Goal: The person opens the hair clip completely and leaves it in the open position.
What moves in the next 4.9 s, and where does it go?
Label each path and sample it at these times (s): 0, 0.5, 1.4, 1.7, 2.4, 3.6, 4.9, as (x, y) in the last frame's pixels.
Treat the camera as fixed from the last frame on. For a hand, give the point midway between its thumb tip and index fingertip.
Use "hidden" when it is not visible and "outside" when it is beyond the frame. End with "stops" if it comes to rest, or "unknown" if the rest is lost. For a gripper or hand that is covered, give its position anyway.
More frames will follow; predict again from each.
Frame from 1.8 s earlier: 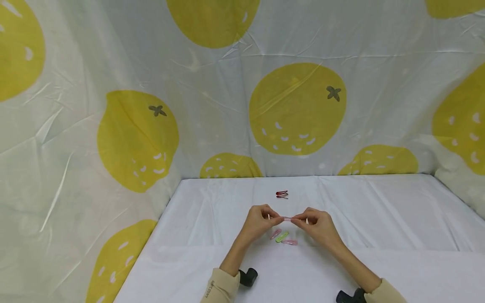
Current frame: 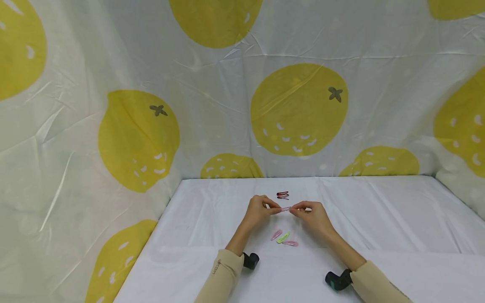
pink snap hair clip: (291, 243) (291, 243) (291, 243) (291, 243) (289, 243) (290, 243) (292, 231)
left hand: (276, 210) (274, 201) (272, 202) (271, 215) (279, 244) (280, 243) (285, 237)
right hand: (286, 211) (285, 204) (287, 203) (291, 216) (290, 245) (291, 246) (290, 230)

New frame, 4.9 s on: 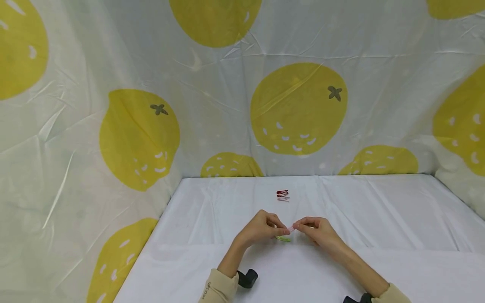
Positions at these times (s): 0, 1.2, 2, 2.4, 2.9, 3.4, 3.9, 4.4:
pink snap hair clip: (292, 229) (289, 227) (289, 221) (288, 221) (288, 221) (288, 218) (284, 203) (283, 202)
left hand: (284, 235) (279, 228) (282, 223) (281, 222) (279, 222) (278, 218) (274, 203) (273, 203)
right hand: (290, 228) (288, 231) (289, 226) (287, 226) (288, 227) (287, 224) (284, 208) (284, 205)

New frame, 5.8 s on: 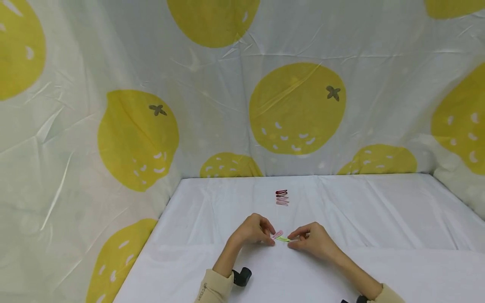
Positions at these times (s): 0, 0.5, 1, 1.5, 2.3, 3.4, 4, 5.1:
lime green snap hair clip: (284, 239) (283, 240) (285, 238) (286, 231) (284, 218) stops
left hand: (269, 241) (273, 238) (275, 240) (277, 237) (275, 219) stops
right hand: (285, 243) (284, 243) (285, 237) (287, 227) (288, 223) stops

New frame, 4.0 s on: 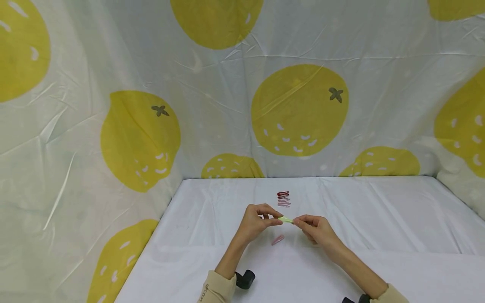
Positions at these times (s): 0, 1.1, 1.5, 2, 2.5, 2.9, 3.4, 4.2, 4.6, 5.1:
lime green snap hair clip: (286, 220) (287, 219) (286, 216) (283, 208) stops
pink snap hair clip: (278, 240) (278, 240) (278, 240) (278, 240) (278, 240) (278, 240) (278, 240) (278, 241) (279, 240) (281, 230)
left hand: (278, 220) (277, 220) (276, 216) (274, 207) (274, 209) (268, 214) (266, 242) (269, 245) (269, 241) (271, 231)
right hand: (289, 223) (288, 223) (288, 220) (285, 211) (285, 212) (289, 212) (281, 233) (277, 240) (279, 240) (282, 232)

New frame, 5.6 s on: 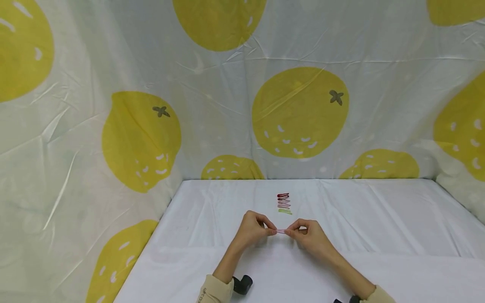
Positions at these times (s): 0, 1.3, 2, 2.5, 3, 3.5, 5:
pink snap hair clip: (281, 231) (282, 233) (282, 224) (283, 223) (283, 226) (284, 224) (285, 218)
left hand: (271, 232) (277, 238) (279, 228) (279, 227) (276, 224) (275, 223) (275, 219)
right hand: (281, 234) (280, 232) (278, 232) (280, 233) (281, 234) (282, 230) (286, 223)

